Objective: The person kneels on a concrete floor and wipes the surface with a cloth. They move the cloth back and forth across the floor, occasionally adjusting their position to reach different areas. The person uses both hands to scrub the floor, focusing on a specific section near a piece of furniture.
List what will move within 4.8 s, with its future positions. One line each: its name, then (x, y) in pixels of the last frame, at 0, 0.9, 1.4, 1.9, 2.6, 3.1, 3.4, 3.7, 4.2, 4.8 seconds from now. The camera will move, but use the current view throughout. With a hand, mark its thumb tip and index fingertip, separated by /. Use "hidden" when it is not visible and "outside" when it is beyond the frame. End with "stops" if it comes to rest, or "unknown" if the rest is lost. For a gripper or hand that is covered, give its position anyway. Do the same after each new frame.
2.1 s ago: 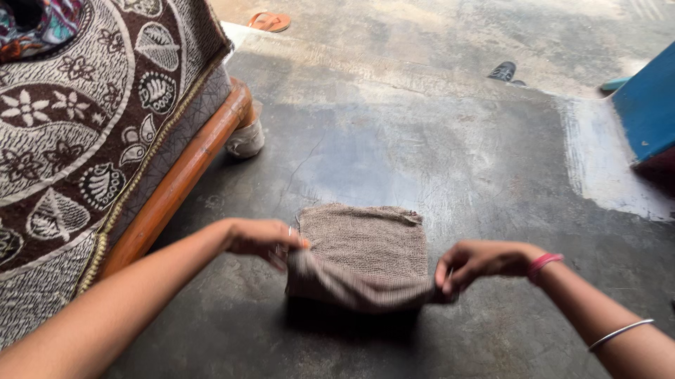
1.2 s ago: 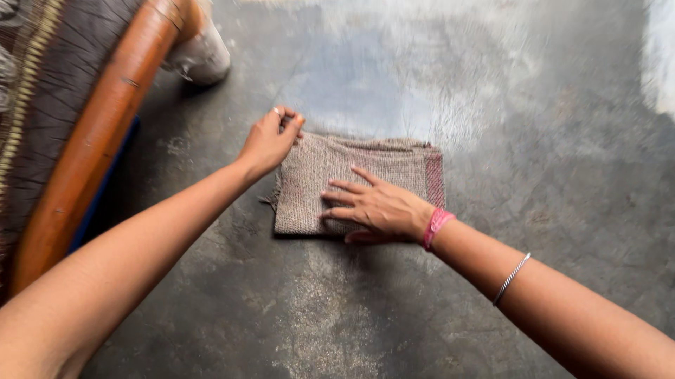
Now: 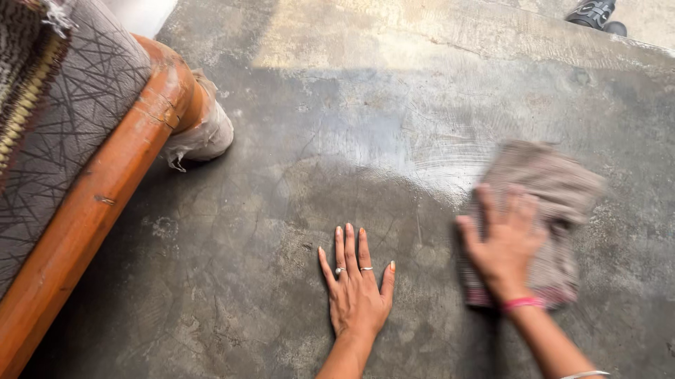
brown woven cloth with red stripe: (525, 221) (408, 177) (581, 194) (585, 153) (312, 119) (596, 119) (637, 164) (648, 270) (543, 174) (259, 235)
left hand: (391, 265)/(357, 228) (387, 267)/(361, 233) (386, 265)/(356, 233) (383, 220)/(347, 202) (377, 235)/(339, 206) (374, 235)/(342, 208) (372, 233)/(341, 207) (373, 205)/(341, 185) (347, 192)/(312, 176) (290, 272)/(254, 254)
right hand: (458, 220)/(485, 181) (379, 187)/(376, 166) (530, 180)/(548, 159) (541, 152)/(559, 126) (279, 130)/(274, 102) (563, 102)/(583, 79) (609, 155)/(642, 136) (611, 263)/(639, 243) (500, 158)/(524, 131) (256, 273)/(229, 242)

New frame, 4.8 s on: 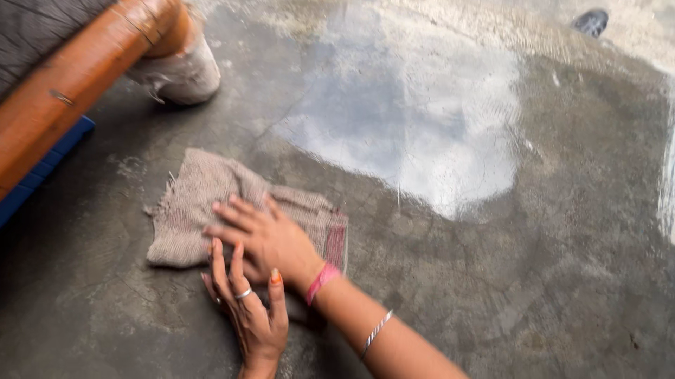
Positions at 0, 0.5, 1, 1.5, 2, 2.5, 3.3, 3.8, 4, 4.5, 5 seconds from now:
brown woven cloth with red stripe: (245, 219) (533, 170) (367, 219) (288, 217) (266, 134) (292, 311) (177, 173) (117, 209) (69, 237) (79, 236) (138, 340)
left hand: (277, 273)/(237, 244) (289, 254)/(249, 223) (289, 251)/(253, 222) (252, 246)/(225, 225) (263, 248)/(236, 221) (251, 377)/(239, 346) (229, 164)/(211, 105) (145, 198)/(130, 150) (96, 221)/(72, 176) (117, 224)/(95, 178) (182, 364)/(200, 308)
right hand: (234, 262)/(207, 222) (509, 158)/(531, 132) (327, 231)/(329, 187) (258, 246)/(243, 204) (242, 157)/(234, 120) (286, 349)/(294, 312) (229, 344)/(244, 307) (240, 344)/(253, 306) (245, 345)/(258, 309) (247, 337)/(263, 304) (251, 337)/(272, 309)

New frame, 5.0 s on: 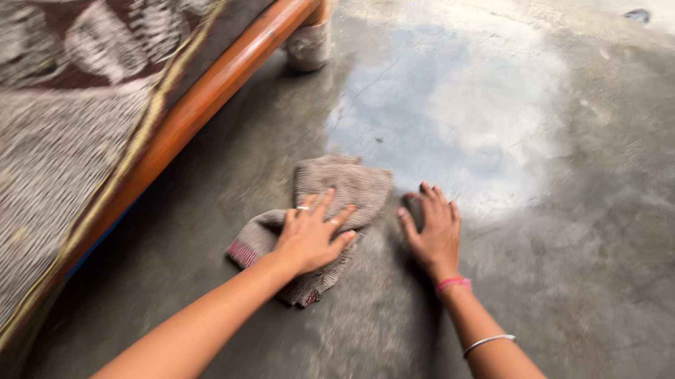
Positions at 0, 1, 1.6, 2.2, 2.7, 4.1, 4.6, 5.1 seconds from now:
brown woven cloth with red stripe: (314, 226) (333, 274) (308, 186) (476, 302) (354, 255) (463, 205) hidden hidden
left hand: (351, 236)/(351, 206) (284, 280)/(279, 260) (269, 200)/(254, 169) (266, 289)/(251, 240) (278, 298)/(265, 223) (377, 315)/(388, 247) (395, 302)/(425, 250) (404, 311)/(417, 248)
right hand: (401, 211)/(411, 192) (282, 279)/(294, 241) (273, 211)/(266, 178) (422, 297)/(438, 261) (322, 278)/(310, 249) (414, 204)/(417, 184) unknown

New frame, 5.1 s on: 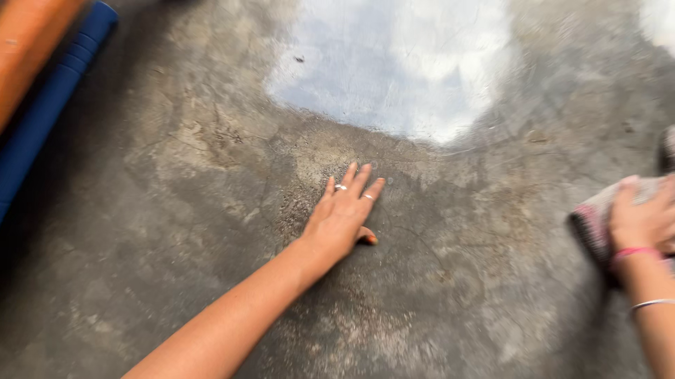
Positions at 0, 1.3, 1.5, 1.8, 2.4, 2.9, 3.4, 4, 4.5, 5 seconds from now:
brown woven cloth with red stripe: hidden (539, 158) (626, 224) (527, 222) (313, 216) (263, 116) (238, 78) (193, 155) (181, 197) (265, 243)
left hand: (374, 243)/(379, 179) (343, 256)/(331, 196) (341, 260)/(328, 202) (338, 245)/(319, 203) (333, 227)/(295, 204) (303, 94)/(267, 56) (273, 62)/(247, 33) (210, 146)/(193, 112) (213, 180)/(190, 147) (307, 231)/(290, 194)

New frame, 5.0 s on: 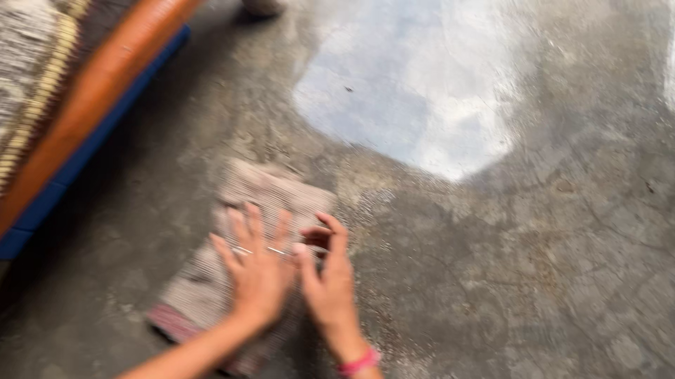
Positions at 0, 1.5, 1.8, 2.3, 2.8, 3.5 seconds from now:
brown woven cloth with red stripe: (248, 263) (400, 181) (582, 277) (427, 306) (499, 256) outside
left hand: (295, 255)/(283, 213) (346, 244)/(359, 207) (394, 262)/(401, 217) (411, 259)/(422, 216) (444, 271)/(476, 231) (598, 307)/(600, 262)
right hand: (299, 253)/(319, 221) (367, 203)/(379, 172) (531, 269)/(559, 249) (368, 319)/(386, 287) (472, 251)/(496, 228) (625, 318)/(666, 310)

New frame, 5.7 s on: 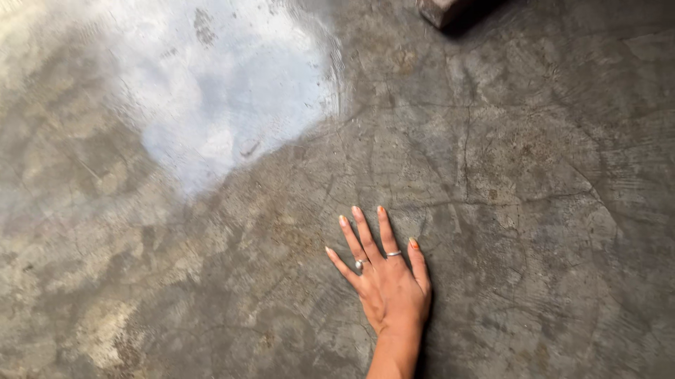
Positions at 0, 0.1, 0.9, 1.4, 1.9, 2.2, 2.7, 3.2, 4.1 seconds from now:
brown woven cloth with red stripe: hidden hidden (514, 157) (424, 211) (437, 200) (534, 209) outside outside outside
left hand: (410, 241)/(376, 207) (408, 244)/(377, 208) (415, 251)/(380, 213) (408, 252)/(377, 216) (395, 244)/(374, 209) (398, 234)/(376, 203) (648, 234)/(659, 190) (607, 247)/(624, 203) (505, 214)/(472, 176)
right hand: (580, 25)/outside (564, 28)/outside (461, 198)/(443, 164) (452, 279)/(409, 231) (405, 221)/(391, 186) (527, 217)/(511, 183) outside outside outside

